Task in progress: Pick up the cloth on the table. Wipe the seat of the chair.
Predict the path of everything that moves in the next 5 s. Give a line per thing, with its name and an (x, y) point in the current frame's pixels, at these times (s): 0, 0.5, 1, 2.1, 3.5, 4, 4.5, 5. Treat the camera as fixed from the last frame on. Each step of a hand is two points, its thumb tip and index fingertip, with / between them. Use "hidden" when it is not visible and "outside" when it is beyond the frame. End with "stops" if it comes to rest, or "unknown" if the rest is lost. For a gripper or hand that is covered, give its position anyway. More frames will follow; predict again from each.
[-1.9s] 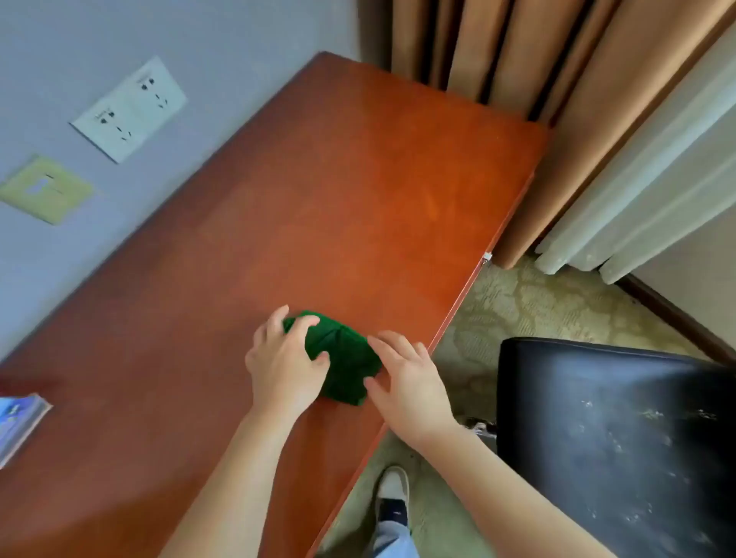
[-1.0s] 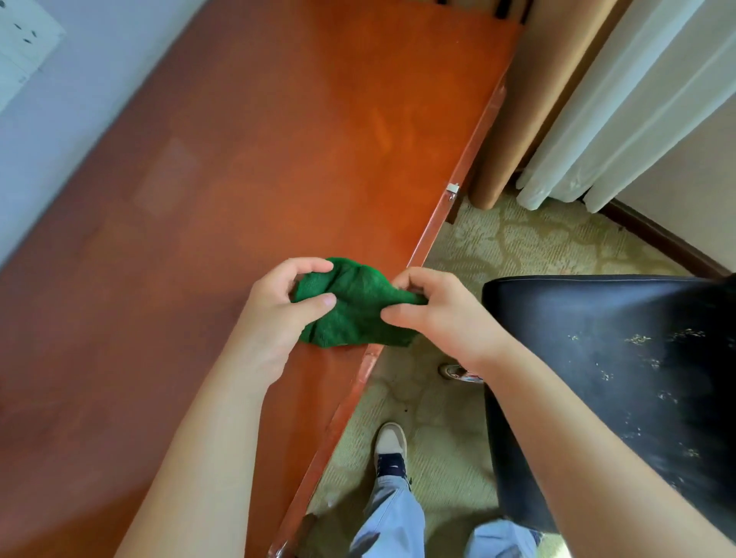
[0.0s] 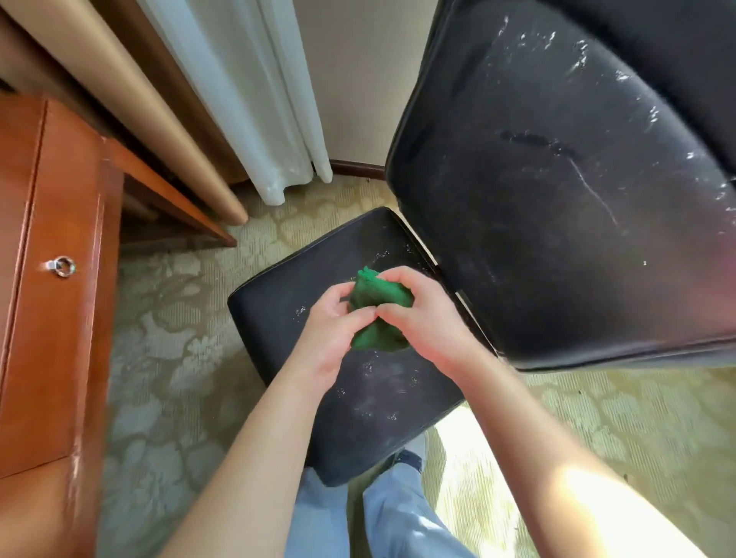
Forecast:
green cloth: (378, 308) (345, 293) (396, 260) (361, 285) (396, 234) (333, 269) (352, 260) (377, 254)
left hand: (373, 314)/(369, 289) (332, 291)/(345, 273) (343, 251)/(347, 247) (323, 262)/(330, 235) (305, 266)/(313, 240) (306, 267)/(314, 240) (306, 269)/(319, 243) (313, 268)/(319, 243)
right hand: (378, 308)/(372, 288) (344, 286)/(337, 289) (398, 255)/(408, 249) (371, 293)/(359, 279) (401, 237)/(406, 222) (343, 274)/(332, 259) (366, 269)/(355, 251) (389, 266)/(380, 248)

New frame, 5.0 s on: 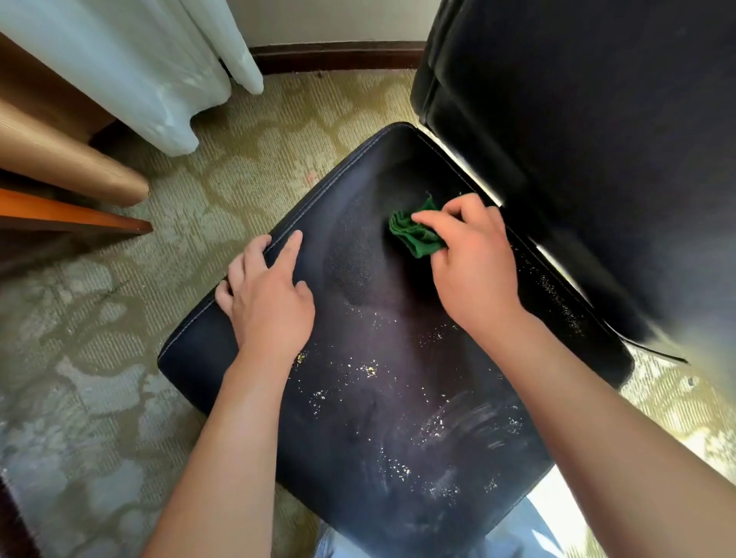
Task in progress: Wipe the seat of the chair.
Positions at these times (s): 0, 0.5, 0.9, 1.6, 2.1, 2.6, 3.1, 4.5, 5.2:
green cloth: (416, 230) (373, 301) (364, 286) (438, 194) (445, 279) (456, 262) (607, 343) (524, 291) (521, 255)
left hand: (296, 279)/(292, 228) (306, 287)/(303, 237) (302, 290)/(300, 238) (389, 271)/(378, 218) (391, 271)/(378, 218) (390, 272)/(378, 221) (436, 301)/(440, 250) (421, 298)/(439, 260) (407, 298)/(430, 255)
right hand: (447, 250)/(418, 215) (396, 302)/(364, 279) (387, 296)/(357, 267) (460, 207)/(439, 169) (478, 287)/(446, 255) (482, 277)/(462, 239) (611, 365)/(611, 332) (543, 317)/(529, 285) (532, 280)/(520, 250)

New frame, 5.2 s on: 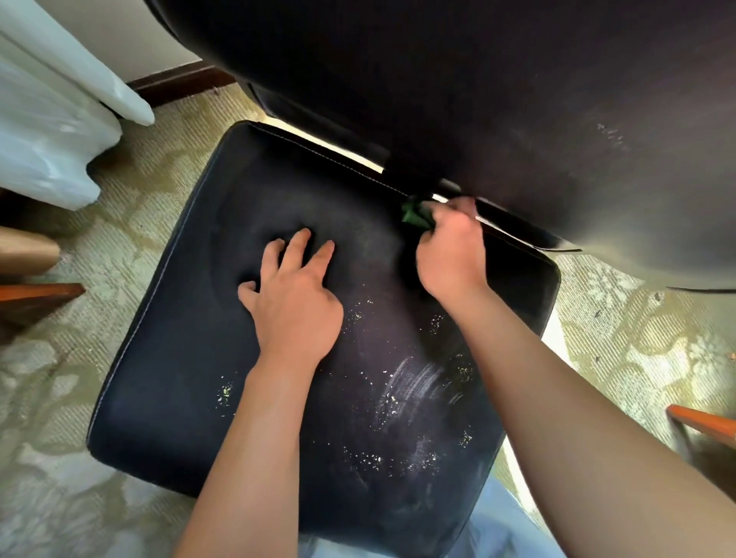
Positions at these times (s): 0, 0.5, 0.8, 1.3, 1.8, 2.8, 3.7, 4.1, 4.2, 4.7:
green cloth: (417, 215) (434, 221) (405, 201) (379, 206) (308, 175) (361, 300) (309, 335) (307, 428) (296, 413) (267, 415)
left hand: (314, 288)/(327, 238) (263, 281)/(267, 229) (263, 284)/(268, 229) (263, 273)/(267, 221) (231, 285)/(224, 223) (248, 362)/(245, 309) (224, 473)/(184, 442) (229, 470)/(186, 443) (230, 469)/(186, 442) (227, 464)/(172, 436)
right hand: (432, 236)/(417, 210) (449, 230)/(441, 207) (419, 218)/(407, 193) (391, 223)/(379, 188) (339, 189)/(310, 159) (397, 307)/(354, 280) (349, 334)/(298, 317) (331, 412)/(293, 416) (327, 401)/(278, 393) (290, 405)/(260, 411)

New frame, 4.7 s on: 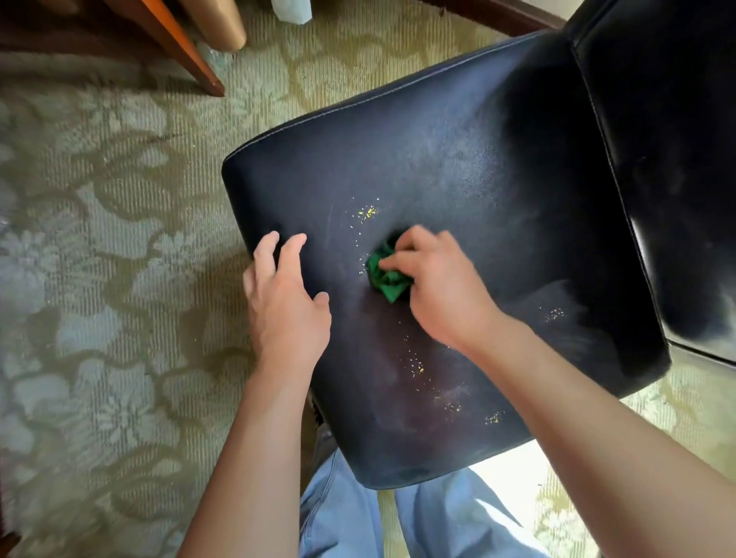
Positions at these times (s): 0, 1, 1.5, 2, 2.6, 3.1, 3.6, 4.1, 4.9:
green cloth: (389, 273) (354, 300) (320, 226) (313, 199) (383, 346) (394, 359) (610, 287) (505, 323) (503, 363)
left hand: (319, 291)/(299, 234) (317, 279)/(290, 218) (298, 274)/(280, 223) (294, 278)/(278, 220) (298, 292)/(279, 237) (344, 302)/(345, 254) (397, 295)/(402, 249) (392, 297)/(395, 256) (372, 335)/(377, 291)
right hand: (419, 276)/(381, 266) (379, 279)/(340, 288) (344, 213)/(315, 220) (342, 190)/(310, 187) (420, 346)/(368, 333) (419, 358)/(381, 343) (623, 314)/(619, 274) (529, 350)/(502, 301) (524, 393)/(501, 342)

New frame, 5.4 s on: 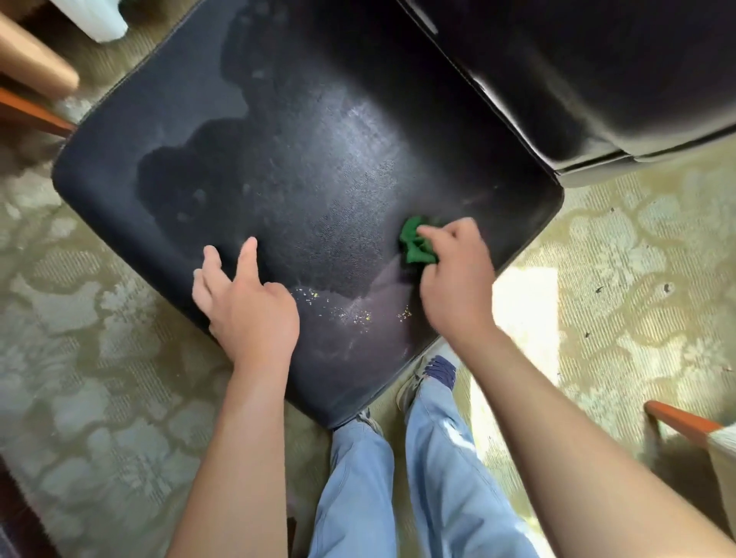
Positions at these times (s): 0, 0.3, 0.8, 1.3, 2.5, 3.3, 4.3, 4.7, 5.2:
green cloth: (417, 239) (394, 263) (491, 189) (477, 233) (381, 275) (330, 344) (295, 236) (292, 361) (367, 340)
left hand: (259, 289)/(248, 238) (272, 277)/(251, 231) (338, 263)/(313, 214) (336, 263)/(312, 213) (337, 260)/(313, 211) (246, 349)/(236, 280) (222, 371)/(223, 299) (222, 372)/(224, 300) (236, 383)/(229, 307)
right hand: (442, 266)/(425, 227) (424, 283)/(391, 243) (503, 215)/(497, 177) (501, 241)/(477, 197) (409, 301)/(385, 263) (350, 374)/(330, 329) (334, 250)/(288, 223) (311, 350)/(288, 352) (387, 368)/(368, 322)

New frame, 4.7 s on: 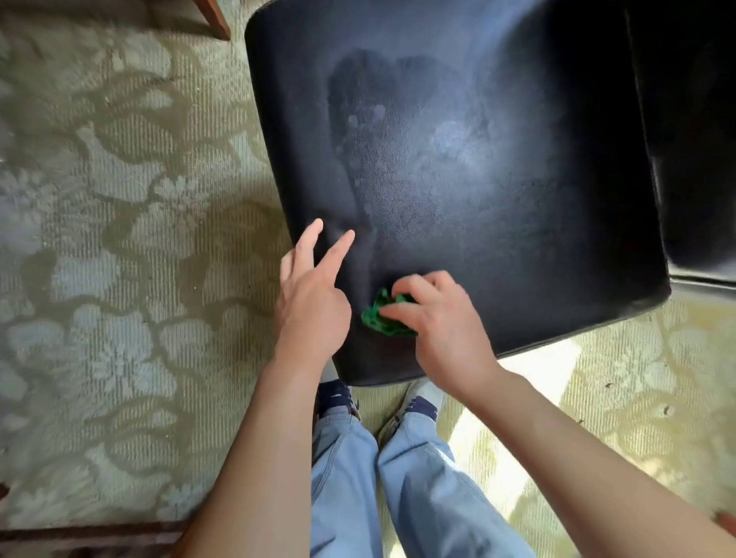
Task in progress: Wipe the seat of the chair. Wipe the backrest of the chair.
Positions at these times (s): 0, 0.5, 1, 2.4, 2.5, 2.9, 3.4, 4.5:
green cloth: (388, 314) (461, 327) (469, 282) (336, 249) (363, 207) (481, 121) (425, 172) hidden
black leather swivel chair: (454, 161) (454, 161) (454, 161) (471, 173) (470, 172) (465, 187) (465, 186) (717, 124)
left hand: (314, 294)/(348, 229) (323, 311)/(351, 237) (317, 308)/(354, 244) (285, 198)/(301, 160) (285, 186)/(303, 151) (330, 139)/(343, 103) (359, 154)/(343, 109) unknown
right hand: (418, 311)/(383, 305) (469, 361)/(469, 311) (472, 317)/(472, 270) (370, 262)/(336, 236) (391, 238)/(361, 202) (495, 152)/(488, 108) (448, 198)/(424, 159) unknown

